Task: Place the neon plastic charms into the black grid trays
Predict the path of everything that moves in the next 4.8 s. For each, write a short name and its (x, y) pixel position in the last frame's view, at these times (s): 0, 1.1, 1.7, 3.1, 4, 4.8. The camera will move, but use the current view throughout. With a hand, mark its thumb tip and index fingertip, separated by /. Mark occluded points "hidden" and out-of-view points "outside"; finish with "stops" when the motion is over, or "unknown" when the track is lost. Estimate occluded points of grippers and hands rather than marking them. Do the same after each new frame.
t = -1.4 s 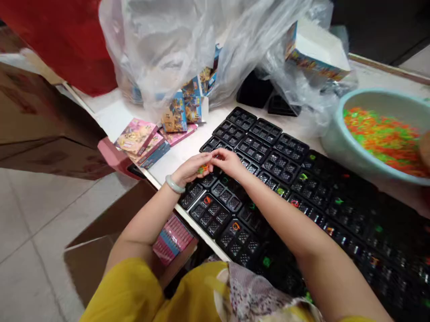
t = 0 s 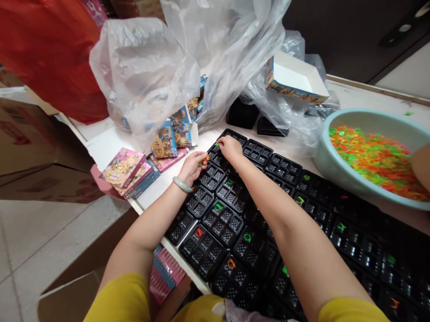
bunch of orange and green charms: (204, 161) hidden hidden (267, 168) (267, 170) hidden
neon orange plastic charm: (208, 158) (229, 132) stops
neon green plastic charm: hidden hidden hidden (281, 168) (293, 160) (299, 173)
left hand: (209, 153)/(204, 154) (237, 143)/(231, 150) (247, 161)/(245, 157) (270, 161)/(269, 159) (275, 175)/(275, 172) (228, 162)/(230, 170)
right hand: (220, 143)/(217, 144) (229, 151)/(230, 150) (254, 142)/(251, 142) (269, 172)/(266, 170) (286, 156)/(281, 155) (409, 291)/(398, 281)

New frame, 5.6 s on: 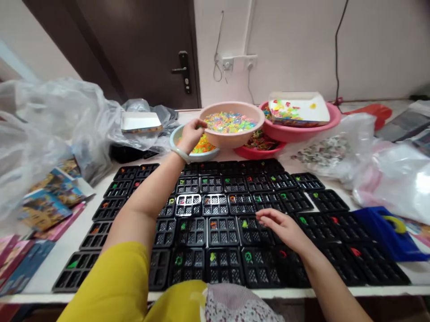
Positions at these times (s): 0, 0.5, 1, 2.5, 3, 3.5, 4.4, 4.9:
bunch of multicolored charms: (282, 111) (282, 111) (282, 111) (287, 110) (305, 100) (301, 187) (345, 240) (336, 237)
light green plastic charm: hidden hidden hidden hidden (323, 112) (410, 237) (420, 247) (425, 251)
left hand: (203, 131)/(205, 126) (204, 113)/(200, 112) (288, 109)/(288, 105) (287, 108)/(290, 106) (318, 93)/(318, 93) (326, 187)/(323, 185) (380, 245)/(363, 235) (375, 241)/(360, 233)
right hand: (261, 217)/(257, 215) (318, 134)/(314, 132) (326, 109)/(325, 107) (300, 115)/(299, 114) (321, 106)/(319, 107) (404, 232)/(407, 230) (384, 246)/(378, 238) (420, 251)/(405, 243)

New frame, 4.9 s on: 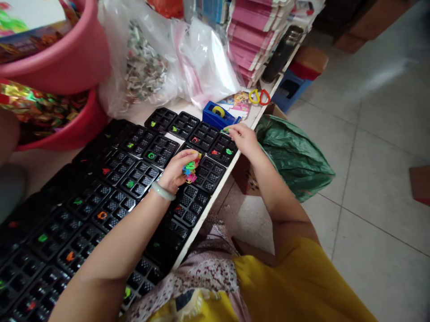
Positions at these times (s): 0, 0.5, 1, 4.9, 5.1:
red-cased smartphone: hidden hidden hidden (254, 71) (240, 178)
bunch of multicolored charms: (191, 169) (186, 171) (181, 173) hidden hidden
light green plastic charm: (226, 131) (223, 138) (223, 143) stops
left hand: (201, 155)/(196, 154) (195, 157)/(190, 156) (182, 156)/(179, 154) (205, 64)/(240, 75) (202, 156)/(263, 158)
right hand: (226, 131)/(221, 131) (225, 134)/(219, 133) (200, 159)/(193, 158) outside/(287, 6) (271, 121)/(258, 115)

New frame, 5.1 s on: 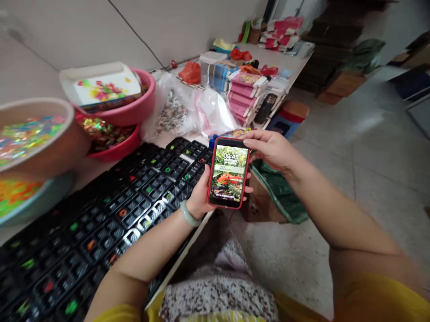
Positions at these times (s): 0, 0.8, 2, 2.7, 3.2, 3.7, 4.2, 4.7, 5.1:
red-cased smartphone: (229, 174) (193, 258) (184, 245) (187, 243) (187, 246) (182, 250) (188, 244) stops
right hand: (240, 142)/(237, 140) (188, 312)/(195, 283) (191, 287)/(191, 273) (195, 277)/(193, 270) (203, 286)/(204, 278) (221, 272)/(215, 270) outside/(210, 284) (206, 317)/(210, 280) (219, 311)/(212, 289)

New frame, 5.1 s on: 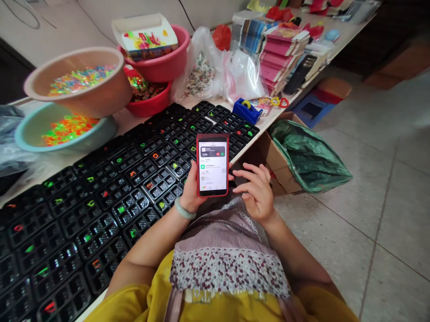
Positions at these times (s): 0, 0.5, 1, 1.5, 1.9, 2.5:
right hand: (243, 194)/(234, 193) (243, 198)/(230, 194) (234, 210)/(229, 206) (229, 211)/(228, 204) (240, 213)/(232, 208) (248, 214)/(235, 210)

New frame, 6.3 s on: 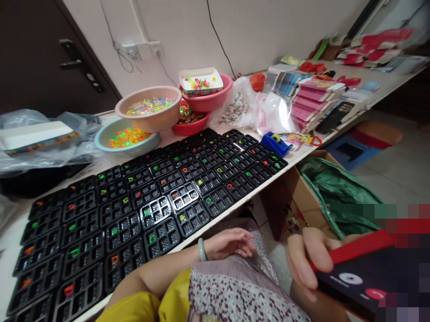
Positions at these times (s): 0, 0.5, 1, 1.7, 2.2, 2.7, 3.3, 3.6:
red-cased smartphone: (380, 279) (357, 273) (351, 264) (343, 258) (345, 258) (340, 253) (331, 244) (332, 246)
left hand: (245, 234)/(253, 237) (239, 226)/(238, 217) (239, 228)/(237, 218) (238, 227)/(238, 219) (238, 228)/(233, 226) (236, 226)/(236, 224) (238, 226)/(237, 223) (239, 227)/(238, 219)
right hand: (351, 264)/(323, 268) (324, 257)/(307, 275) (327, 244)/(305, 265) (335, 286)/(299, 258) (313, 249)/(296, 257) unknown

